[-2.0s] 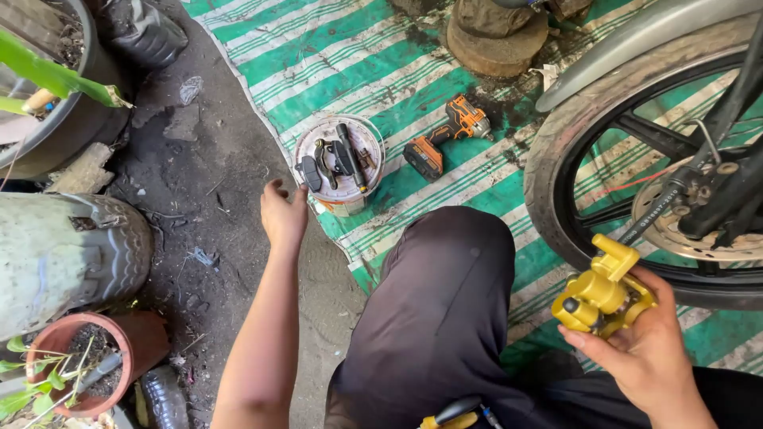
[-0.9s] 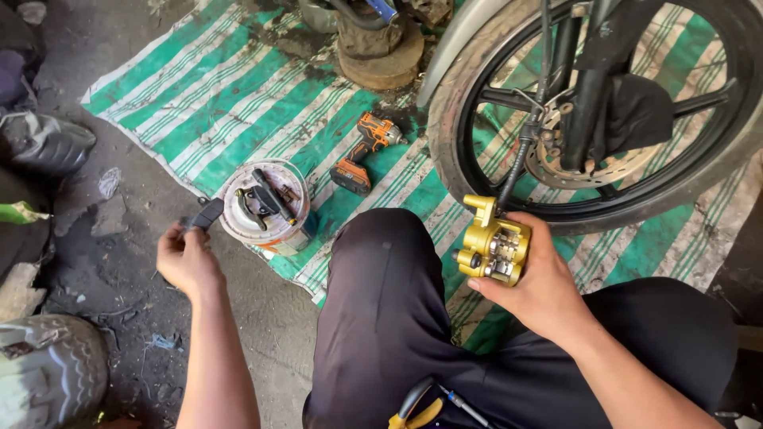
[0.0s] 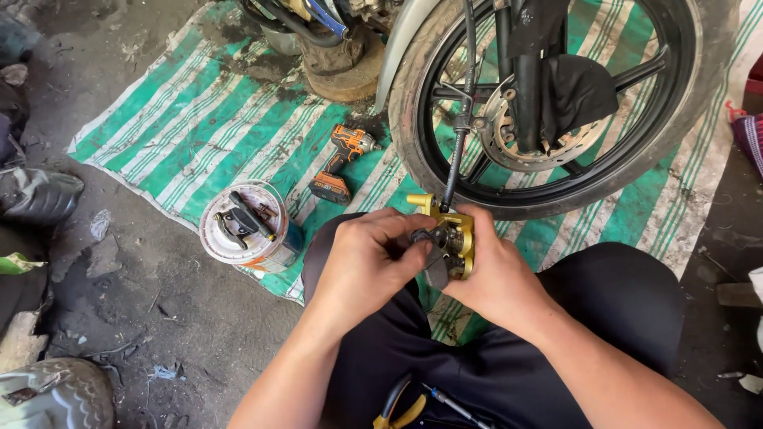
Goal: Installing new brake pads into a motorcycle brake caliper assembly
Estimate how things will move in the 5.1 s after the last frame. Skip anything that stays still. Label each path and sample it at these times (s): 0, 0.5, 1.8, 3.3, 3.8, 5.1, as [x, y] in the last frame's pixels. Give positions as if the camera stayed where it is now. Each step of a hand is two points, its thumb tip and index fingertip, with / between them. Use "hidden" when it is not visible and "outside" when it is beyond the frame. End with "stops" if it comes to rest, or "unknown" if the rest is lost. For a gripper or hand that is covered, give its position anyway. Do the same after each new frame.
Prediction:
gold brake caliper: [449, 238] [447, 242] [446, 249] [433, 249] [438, 244] [449, 245]
dark grey brake pad: [433, 260] [430, 259] [425, 242] [422, 257] [432, 256] [462, 253]
left hand: [424, 250]/[434, 228] [426, 247]/[433, 222] [432, 243]/[433, 224] [424, 297]/[425, 222] [438, 296]/[439, 217] [226, 264]/[222, 255]
right hand: [434, 278]/[461, 208] [441, 281]/[467, 199] [438, 303]/[464, 197] [440, 310]/[458, 201] [456, 280]/[446, 205] [464, 278]/[460, 220]

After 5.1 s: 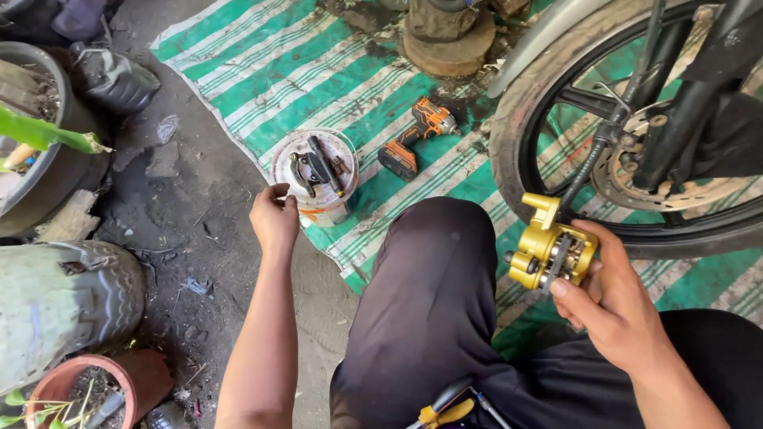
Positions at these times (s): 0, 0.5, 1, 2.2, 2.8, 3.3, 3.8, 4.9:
gold brake caliper: [551, 250] [526, 245] [538, 261] [548, 252] [568, 268] [582, 267] [566, 263] [562, 263]
dark grey brake pad: [557, 262] [530, 250] [563, 239] [570, 242] [552, 236] [452, 255] [486, 254] [486, 254]
dark grey brake pad: [317, 167] [317, 167] [317, 167] [317, 167] [317, 167] [317, 167] [317, 167] [303, 158]
left hand: [288, 202]/[286, 192] [355, 201]/[350, 186] [539, 299]/[545, 231] [549, 305]/[569, 230] [503, 220]/[516, 209] [455, 257]/[454, 238] [385, 199]/[383, 188] [312, 175]/[284, 143]
right hand: [562, 289]/[572, 227] [520, 287]/[557, 221] [538, 319]/[560, 239] [576, 285]/[547, 224] [616, 292]/[568, 234] [612, 298]/[585, 233] [594, 296]/[575, 235] [586, 299]/[576, 236]

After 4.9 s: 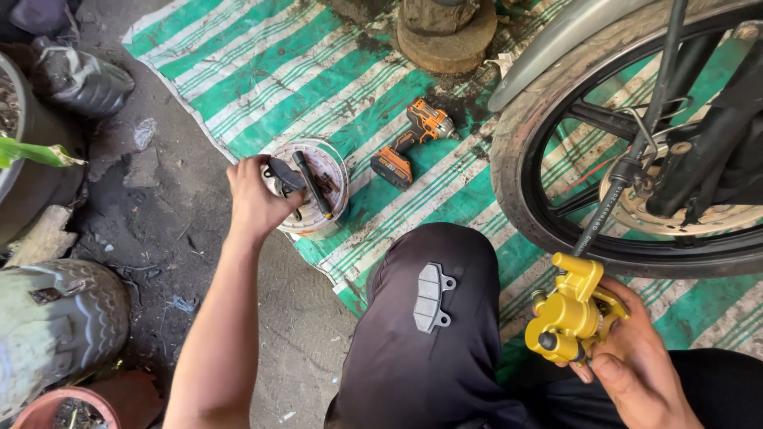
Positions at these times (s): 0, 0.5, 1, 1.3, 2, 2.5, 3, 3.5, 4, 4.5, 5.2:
gold brake caliper: [572, 313] [578, 320] [591, 327] [588, 317] [551, 285] [554, 289] [552, 299] [548, 293] [551, 295] [549, 294] [531, 282]
dark grey brake pad: [286, 175] [393, 224] [492, 288] [514, 316] [648, 390] [620, 359] [605, 341] [619, 341] [599, 328] [596, 325] [547, 309]
left hand: [297, 194]/[265, 159] [381, 239]/[391, 199] [467, 279]/[463, 250] [490, 320]/[473, 257] [594, 374]/[612, 336] [586, 331]/[601, 298] [569, 329]/[580, 297] [589, 334]/[581, 295] [569, 336]/[578, 282] [565, 331]/[578, 274] [529, 307]/[555, 274]
right hand: [601, 364]/[587, 279] [605, 369]/[588, 282] [582, 398]/[621, 274] [569, 370]/[626, 271] [551, 346]/[583, 270] [544, 337]/[578, 271] [547, 368]/[578, 262] [554, 341]/[574, 258] [551, 329]/[568, 259] [592, 339]/[569, 252] [546, 317]/[562, 250]

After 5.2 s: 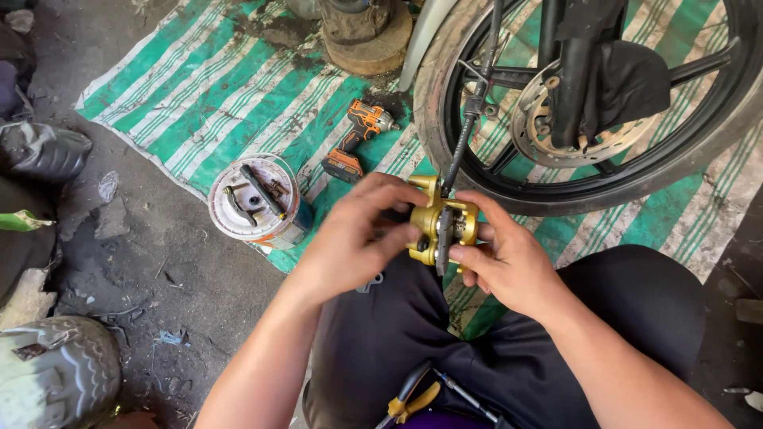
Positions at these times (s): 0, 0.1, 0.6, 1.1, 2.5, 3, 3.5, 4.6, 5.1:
dark grey brake pad: [370, 282] [370, 282] [370, 282] [346, 266] [337, 275] [373, 271] [389, 266] [445, 230] [441, 246]
left hand: [417, 235]/[428, 202] [369, 213]/[382, 190] [337, 273]/[331, 232] [350, 286]/[350, 224] [348, 286]/[349, 238] [373, 289]/[356, 269] [393, 281]/[384, 256] [444, 285]/[455, 248] [442, 292]/[451, 255]

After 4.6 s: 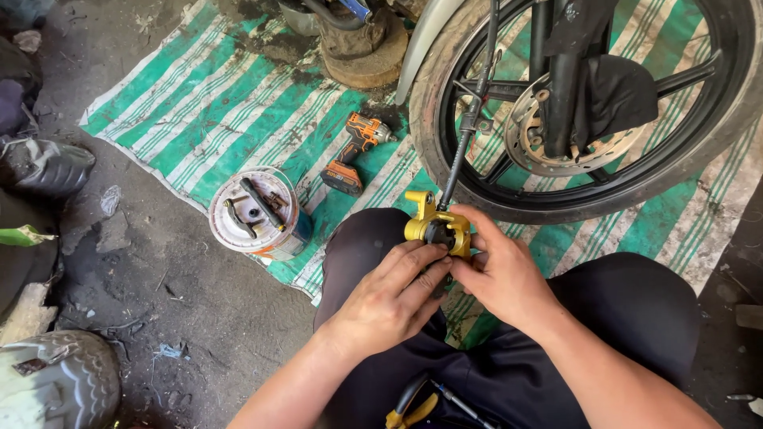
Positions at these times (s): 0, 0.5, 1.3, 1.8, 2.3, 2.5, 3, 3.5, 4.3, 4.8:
gold brake caliper: [438, 228] [441, 230] [438, 230] [439, 231] [439, 232] [442, 232] [446, 230] [447, 231] [444, 240] [446, 240]
dark grey brake pad: [439, 242] [436, 257] [396, 262] [397, 270] [404, 272] [426, 265] [431, 258] [436, 263] [441, 259] [443, 262]
left hand: [441, 296]/[450, 259] [439, 303]/[446, 266] [420, 299]/[376, 237] [418, 320]/[373, 238] [422, 319]/[387, 244] [445, 313]/[412, 237] [447, 289]/[430, 229] [454, 288]/[443, 229] [453, 281]/[453, 221] [457, 280]/[459, 217]
right hand: [460, 272]/[452, 209] [458, 269]/[453, 209] [451, 260]/[453, 206] [450, 262]/[453, 206] [449, 265]/[451, 207] [449, 264]/[452, 206] [454, 264]/[455, 207] [458, 262]/[457, 207] [474, 246]/[455, 208] [476, 235]/[457, 205]

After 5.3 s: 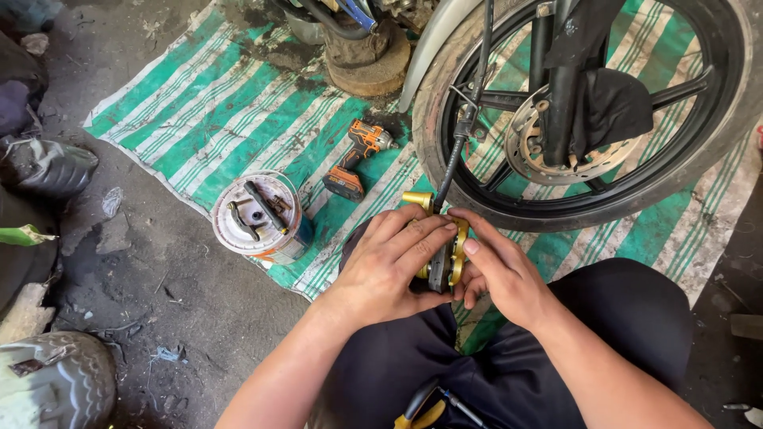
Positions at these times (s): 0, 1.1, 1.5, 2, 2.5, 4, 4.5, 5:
gold brake caliper: [442, 244] [393, 246] [392, 256] [389, 234] [376, 240] [354, 229] stops
dark grey brake pad: [442, 267] [393, 185] [415, 200] [419, 211] [438, 195] [432, 203] [431, 187] [421, 173]
dark grey brake pad: [434, 272] hidden hidden [403, 214] hidden [432, 222] [445, 213] [445, 198]
left hand: [461, 293]/[457, 223] [396, 237]/[387, 146] [414, 254]/[414, 158] [424, 262]/[417, 172] [429, 250]/[449, 153] [407, 217]/[437, 185] [409, 195]/[423, 154] [405, 196]/[403, 152]
right hand: [471, 241]/[452, 213] [397, 272]/[415, 215] [422, 245]/[404, 220] [407, 248]/[383, 222] [386, 234]/[381, 198] [439, 226]/[446, 204] [446, 216]/[448, 160] [436, 215]/[433, 164]

